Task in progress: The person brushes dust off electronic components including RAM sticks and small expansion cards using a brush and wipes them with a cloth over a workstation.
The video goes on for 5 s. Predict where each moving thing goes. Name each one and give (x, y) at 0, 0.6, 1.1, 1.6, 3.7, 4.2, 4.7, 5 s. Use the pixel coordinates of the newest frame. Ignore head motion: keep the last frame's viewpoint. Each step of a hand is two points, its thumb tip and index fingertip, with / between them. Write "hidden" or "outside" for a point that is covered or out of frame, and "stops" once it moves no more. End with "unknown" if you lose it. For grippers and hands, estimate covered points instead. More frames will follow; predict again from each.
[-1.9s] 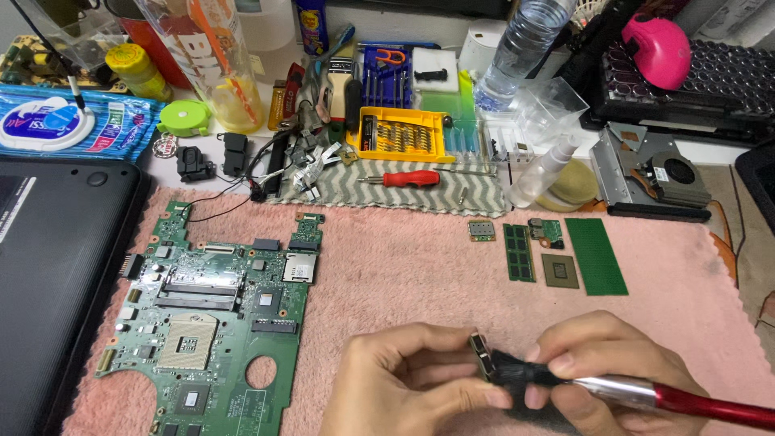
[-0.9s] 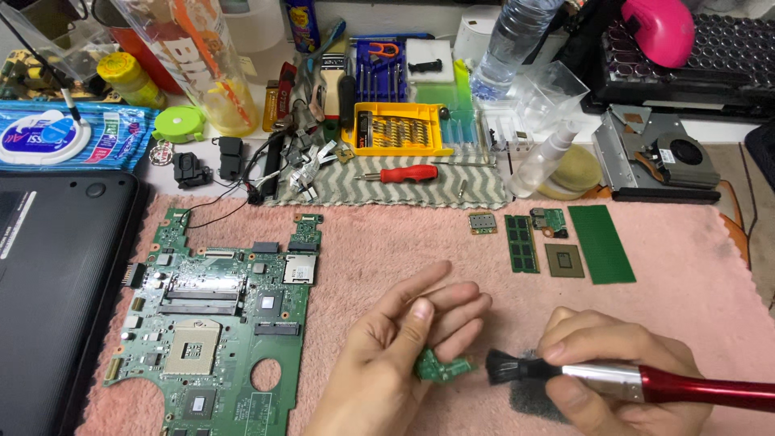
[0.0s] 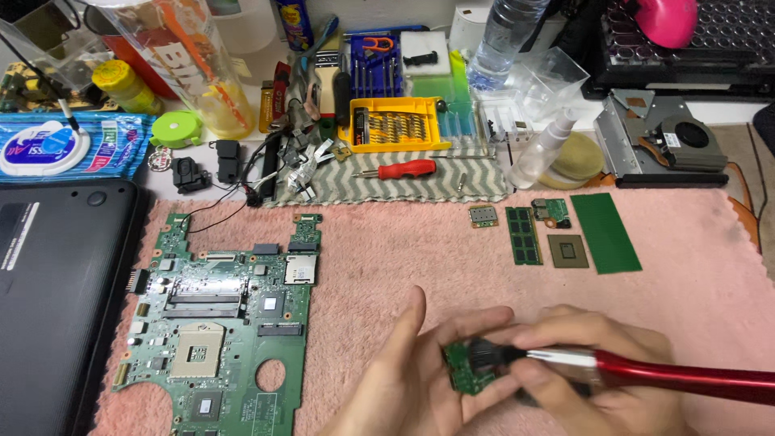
red-handled paintbrush: (618, 369) (597, 365) (599, 384) (599, 376) (685, 282) stops
small green USB port board: (466, 367) (465, 367) (443, 355) (433, 349) (415, 331) (434, 360) (448, 368) (457, 373)
gray cleaning cloth: (551, 390) (551, 390) (551, 390) (551, 390) (551, 390) (569, 393) (495, 376) (499, 367)
left hand: (418, 289)/(508, 318) (406, 289)/(511, 320) (397, 286)/(494, 298) (388, 286)/(474, 284) (367, 287)/(447, 287) (391, 279)/(473, 298) (431, 303)/(500, 300) (432, 297)/(502, 304)
right hand: (520, 365)/(519, 340) (492, 367)/(488, 349) (487, 366)/(488, 352) (488, 351)/(486, 341) (601, 267)/(605, 268) (538, 413)/(546, 391) (460, 373)/(472, 356) (469, 344)/(491, 356)

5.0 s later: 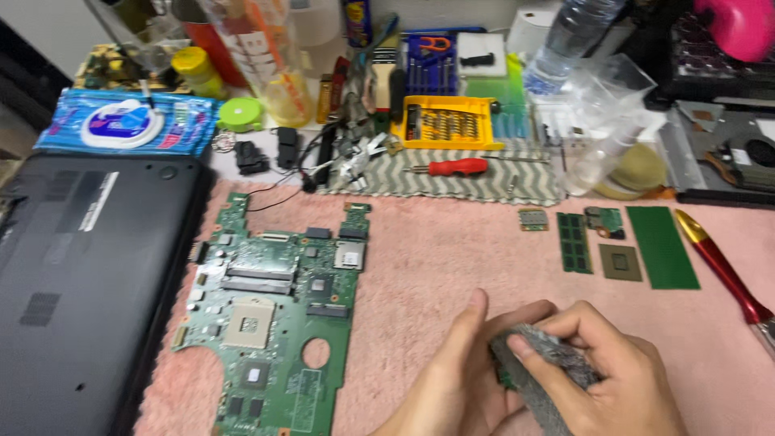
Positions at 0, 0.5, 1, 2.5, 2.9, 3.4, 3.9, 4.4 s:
small green USB port board: (503, 369) (501, 358) (500, 343) (471, 355) (485, 368) (487, 365) (497, 359) (501, 351)
gray cleaning cloth: (545, 369) (558, 379) (572, 382) (533, 415) (581, 362) (598, 375) stops
left hand: (484, 292)/(552, 307) (490, 306)/(524, 282) (472, 299)/(511, 277) (454, 292)/(489, 264) (464, 301)/(498, 270) (472, 310)/(494, 266) (468, 315)/(490, 271) (461, 316)/(497, 277)
right hand: (514, 345)/(535, 359) (522, 357)/(535, 346) (547, 353)/(541, 340) (513, 425)/(498, 393) (521, 356)/(532, 328) (510, 377)/(516, 354) (514, 370)/(519, 346) (525, 366)/(543, 352)

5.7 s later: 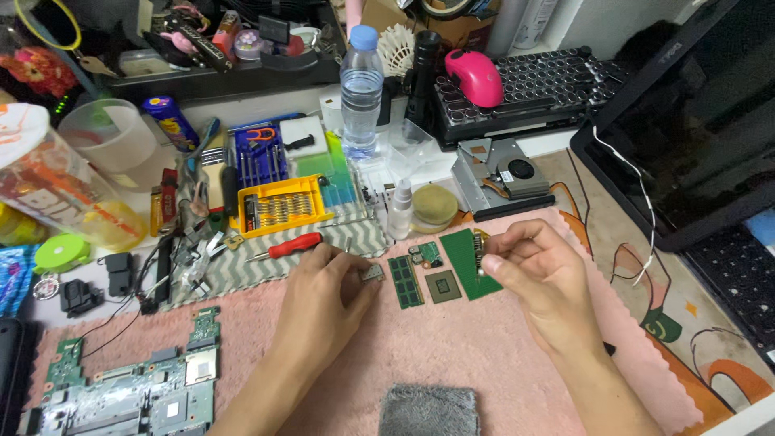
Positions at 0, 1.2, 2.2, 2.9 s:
small green USB port board: (481, 254) (393, 256) stops
small wireless card with white label: (372, 272) (368, 280) (377, 289) (451, 324)
left hand: (374, 286)/(368, 265) (400, 326)/(369, 241) (380, 304)/(361, 263) (451, 344)/(437, 304)
right hand: (487, 265)/(504, 244) (404, 262)/(402, 245) (403, 323)/(396, 307) (466, 303)/(463, 297)

